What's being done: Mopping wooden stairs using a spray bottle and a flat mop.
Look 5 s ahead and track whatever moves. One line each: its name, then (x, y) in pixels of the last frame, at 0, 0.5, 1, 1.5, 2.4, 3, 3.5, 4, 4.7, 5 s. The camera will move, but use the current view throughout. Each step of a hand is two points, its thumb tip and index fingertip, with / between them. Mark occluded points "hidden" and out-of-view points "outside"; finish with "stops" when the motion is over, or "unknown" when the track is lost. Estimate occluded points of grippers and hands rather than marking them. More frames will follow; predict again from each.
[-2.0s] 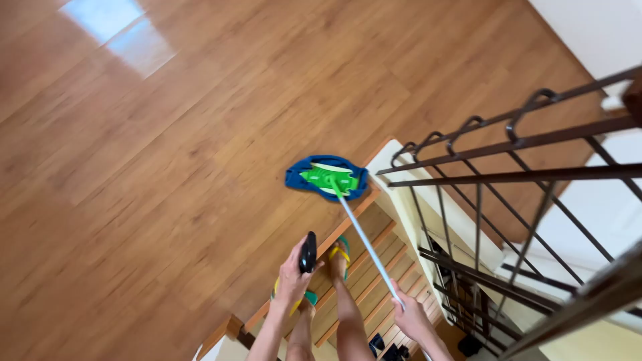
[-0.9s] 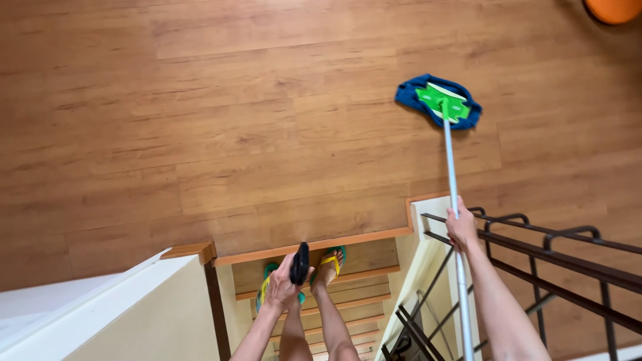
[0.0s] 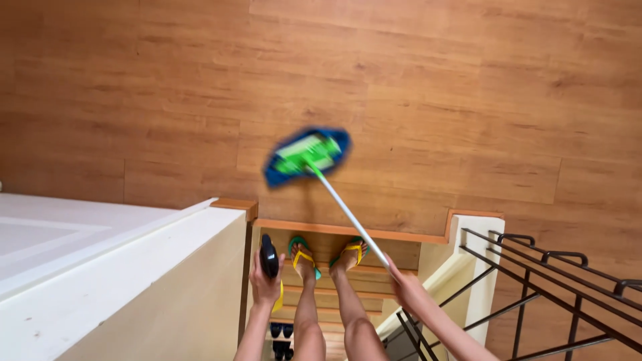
flat mop with green head and blue cloth: (307, 157) (322, 199) (233, 86) (346, 136) (423, 165) (491, 59) (460, 168) (437, 208) (406, 222) (405, 223)
yellow spray bottle with black trigger: (272, 273) (269, 265) (256, 259) (277, 245) (334, 239) (365, 234) (387, 256) (364, 262) (321, 313) (324, 320)
left hand: (283, 256)/(265, 245) (279, 247)/(264, 235) (264, 241)/(251, 230) (287, 231)/(275, 218) (349, 231)/(340, 211) (379, 226)/(369, 207) (403, 249)/(396, 228) (381, 258)/(377, 237) (343, 311)/(334, 288) (339, 312)/(328, 290)
right hand: (397, 284)/(387, 253) (446, 324)/(428, 291) (309, 191)/(299, 164) (399, 277)/(400, 248) (425, 328)/(440, 303) (461, 166)/(477, 150) (448, 314)/(462, 291) (438, 350)/(447, 331) outside/(442, 344) (433, 337)/(441, 315)

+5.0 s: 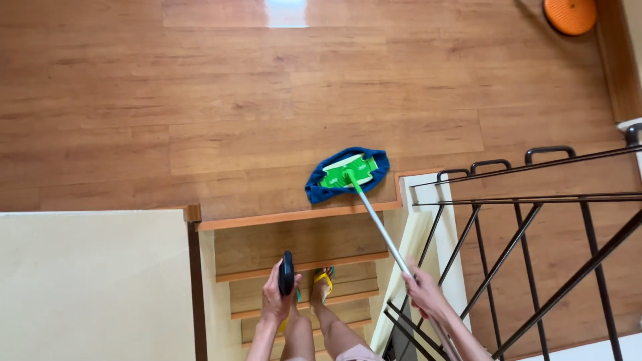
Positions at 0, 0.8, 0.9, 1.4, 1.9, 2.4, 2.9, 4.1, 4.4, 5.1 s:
flat mop with green head and blue cloth: (348, 173) (242, 119) (271, 115) (354, 200) (350, 179) (342, 182) (348, 188) (305, 254) (227, 262) (364, 242)
yellow spray bottle with black trigger: (285, 289) (257, 290) (259, 288) (291, 290) (288, 330) (259, 324) (273, 346) (271, 345) (246, 345) (284, 341)
left hand: (299, 275)/(285, 257) (268, 273)/(250, 259) (273, 272)/(255, 257) (320, 281)/(302, 257) (317, 313)/(305, 298) (275, 306)/(267, 302) (301, 330)/(292, 316) (281, 334)/(270, 323) (257, 336)/(246, 327) (295, 334)/(283, 320)
right hand: (403, 277)/(407, 256) (303, 191)/(299, 177) (328, 191)/(326, 174) (408, 311)/(406, 300) (398, 273)/(395, 266) (369, 259)/(367, 250) (382, 270)/(382, 256) (349, 332)/(345, 320) (278, 310)/(274, 293) (389, 309)/(388, 296)

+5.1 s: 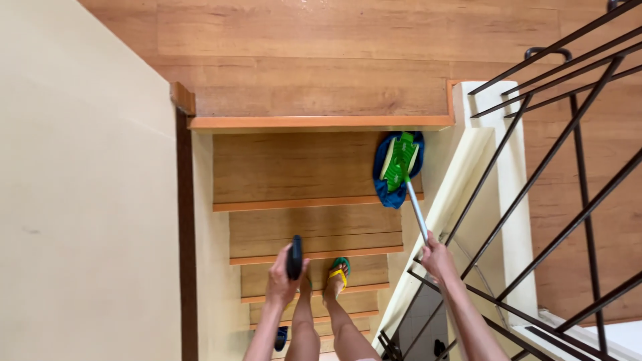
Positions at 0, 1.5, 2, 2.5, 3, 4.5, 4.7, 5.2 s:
flat mop with green head and blue cloth: (399, 165) (400, 170) (409, 195) (403, 188) (401, 187) (391, 225) (379, 236) (255, 238)
yellow spray bottle with black trigger: (293, 269) (339, 275) (338, 305) (304, 304) (277, 315) (339, 304) (334, 312) (279, 322)
left hand: (308, 261)/(293, 245) (358, 264)/(341, 245) (379, 293)/(371, 271) (326, 294)/(327, 276) (290, 297)/(281, 292) (355, 300)/(349, 287) (346, 299)/(338, 286) (283, 304)/(272, 296)
right hand: (427, 248)/(426, 234) (429, 232)/(425, 224) (445, 271)/(439, 262) (430, 263)/(431, 249) (418, 255)/(421, 242) (397, 263)/(395, 257) (387, 277)/(388, 266) (274, 270)/(272, 259)

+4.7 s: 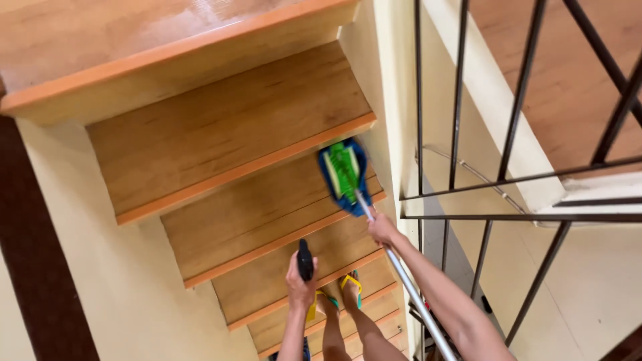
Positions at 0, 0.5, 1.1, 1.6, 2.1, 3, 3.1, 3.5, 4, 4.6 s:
flat mop with green head and blue cloth: (344, 174) (191, 231) (343, 168) (238, 224) (265, 199) (393, 232) (394, 231) (389, 227) (375, 233) (306, 258)
yellow spray bottle with black trigger: (307, 278) (242, 318) (296, 264) (276, 297) (255, 312) (329, 311) (327, 312) (324, 303) (298, 333) (273, 347)
left hand: (317, 256)/(302, 244) (240, 293)/(225, 290) (306, 246)/(291, 237) (279, 278)/(267, 271) (255, 292)/(239, 290) (355, 292)/(347, 269) (356, 293)/(351, 275) (345, 293)/(340, 276) (313, 312)/(303, 306) (277, 332)/(263, 328)
right hand: (371, 218)/(368, 206) (229, 261)/(226, 249) (374, 210)/(372, 196) (284, 262)/(282, 260) (301, 235)/(297, 230) (434, 284)/(431, 273) (434, 285)/(433, 272) (421, 279)/(419, 266) (420, 284)/(417, 272) (350, 294)/(345, 282)

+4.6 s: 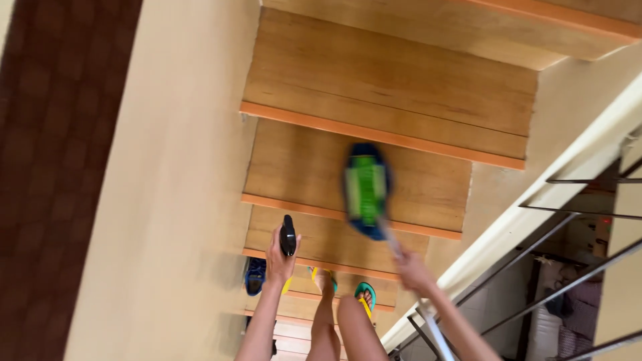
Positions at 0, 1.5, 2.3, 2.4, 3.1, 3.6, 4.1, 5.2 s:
flat mop with green head and blue cloth: (367, 191) (287, 189) (453, 205) (452, 220) (433, 269) (424, 280) (443, 304) (346, 251)
yellow spray bottle with black trigger: (286, 251) (313, 276) (376, 291) (376, 298) (323, 293) (283, 312) (333, 325) (279, 337)
left hand: (301, 238)/(286, 224) (324, 260)/(309, 244) (395, 282)/(382, 260) (398, 288)/(385, 263) (348, 291)/(347, 275) (297, 295)/(287, 285) (362, 323)/(360, 307) (287, 320)/(276, 311)
right hand: (395, 260)/(394, 244) (311, 244)/(305, 233) (465, 271)/(463, 260) (465, 287)/(463, 276) (437, 353)/(441, 344) (424, 359)/(430, 348) outside (364, 306)/(362, 295)

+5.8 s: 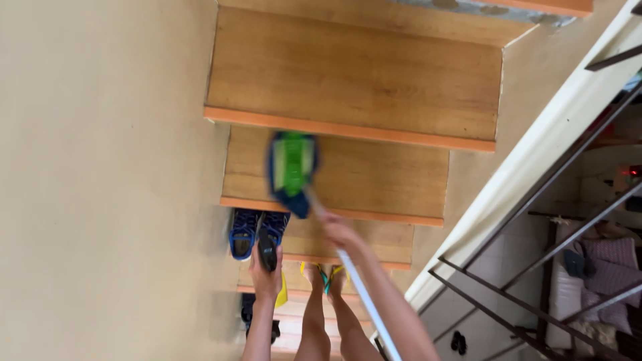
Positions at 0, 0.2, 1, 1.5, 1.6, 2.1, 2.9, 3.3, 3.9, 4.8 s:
flat mop with green head and blue cloth: (293, 168) (391, 177) (247, 168) (407, 182) (428, 189) (427, 222) (439, 261) (440, 263) (408, 250) (408, 247)
yellow spray bottle with black trigger: (272, 268) (286, 263) (275, 290) (311, 287) (316, 290) (307, 293) (333, 308) (349, 311) (317, 307) (304, 293)
left hand: (279, 247)/(262, 237) (294, 244)/(278, 232) (281, 267)/(264, 258) (325, 274)/(301, 253) (340, 283)/(320, 256) (330, 289)/(328, 268) (360, 307)/(359, 288) (375, 311)/(376, 296) (327, 296)/(319, 283) (279, 280)/(269, 265)
right hand: (322, 223)/(317, 214) (411, 236)/(407, 232) (277, 210)/(272, 202) (425, 234)/(421, 230) (445, 241)/(439, 233) (432, 300)/(434, 288) (439, 353)/(446, 338) (444, 360)/(451, 343) (424, 320)/(426, 306) (423, 317)/(427, 306)

